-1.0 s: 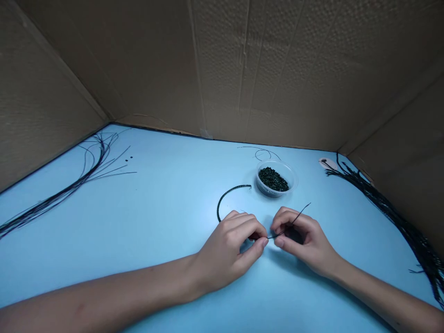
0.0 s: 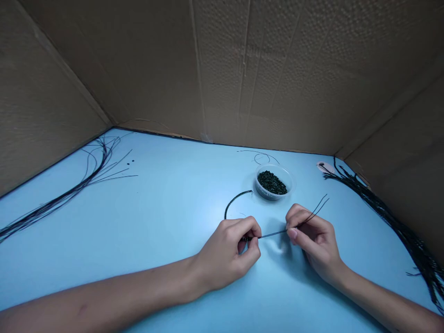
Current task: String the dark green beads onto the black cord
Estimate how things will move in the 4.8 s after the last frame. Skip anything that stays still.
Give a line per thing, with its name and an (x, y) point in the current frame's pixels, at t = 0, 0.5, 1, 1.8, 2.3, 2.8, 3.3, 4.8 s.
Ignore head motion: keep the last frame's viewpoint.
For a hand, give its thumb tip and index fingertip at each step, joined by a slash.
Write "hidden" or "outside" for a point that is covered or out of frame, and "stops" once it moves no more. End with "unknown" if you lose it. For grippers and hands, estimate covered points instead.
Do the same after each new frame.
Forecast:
black cord strung with dark green beads: (225, 218) (222, 222) (219, 222) (218, 222) (218, 222) (218, 222) (217, 222) (210, 222)
left hand: (254, 240)/(257, 245) (264, 245)/(266, 253) (258, 242)/(259, 250) (257, 242)/(259, 250) (256, 242)/(257, 249) (256, 241)/(257, 249) (255, 241)/(256, 250) (266, 250)/(273, 247)
right hand: (288, 229)/(291, 237) (276, 240)/(279, 249) (279, 233)/(279, 237) (277, 230)/(278, 234) (278, 228)/(279, 232) (277, 228)/(279, 232) (276, 231)/(279, 234) (278, 241)/(277, 251)

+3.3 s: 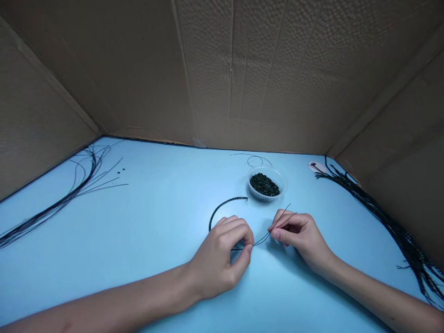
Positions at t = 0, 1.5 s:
left hand: (248, 245)/(249, 253) (259, 252)/(266, 249)
right hand: (268, 233)/(271, 236) (270, 243)/(270, 253)

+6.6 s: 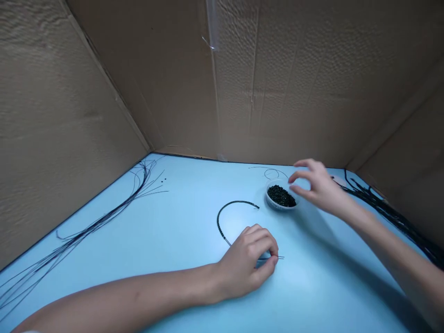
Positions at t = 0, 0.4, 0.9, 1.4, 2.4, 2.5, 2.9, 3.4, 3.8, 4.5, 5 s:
dark green bead: hidden hidden (278, 185) (281, 239) (281, 236) (282, 234) (282, 235) (283, 240) (282, 243) stops
left hand: (274, 258)/(277, 263) (273, 259)/(275, 262) (273, 258)/(276, 263) (274, 256)/(276, 260) (274, 252)/(275, 257) (274, 252)/(276, 257) (273, 253)/(275, 258) (272, 249)/(273, 255) stops
right hand: (287, 189)/(286, 184) (279, 186)/(277, 189) (280, 184)/(281, 186) (284, 241)/(284, 244) (286, 237)/(282, 239) (286, 236)/(282, 238) (287, 236)/(282, 238) (285, 240)/(283, 243) (285, 243)/(282, 246) (285, 246)/(282, 249) (284, 248)/(281, 251)

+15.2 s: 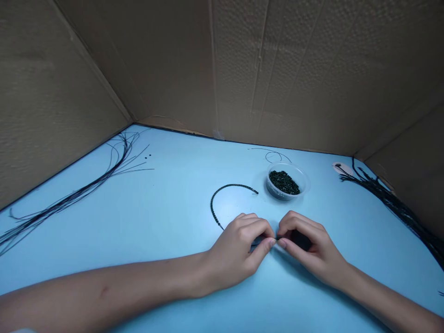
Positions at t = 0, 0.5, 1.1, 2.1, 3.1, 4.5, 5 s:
black cord strung with dark green beads: (214, 217) (215, 217) (229, 214) (235, 215) (220, 219) (215, 219) (215, 220)
left hand: (272, 240)/(273, 248) (275, 241)/(275, 246) (271, 236)/(272, 242) (259, 238)/(269, 235) (275, 244)/(277, 250) (270, 250)/(271, 256) (270, 247)/(270, 253)
right hand: (282, 239)/(282, 244) (284, 238)/(284, 246) (298, 229)/(292, 222) (302, 220)/(301, 224) (287, 244)/(287, 252) (296, 179)/(292, 184) (295, 175)/(296, 180)

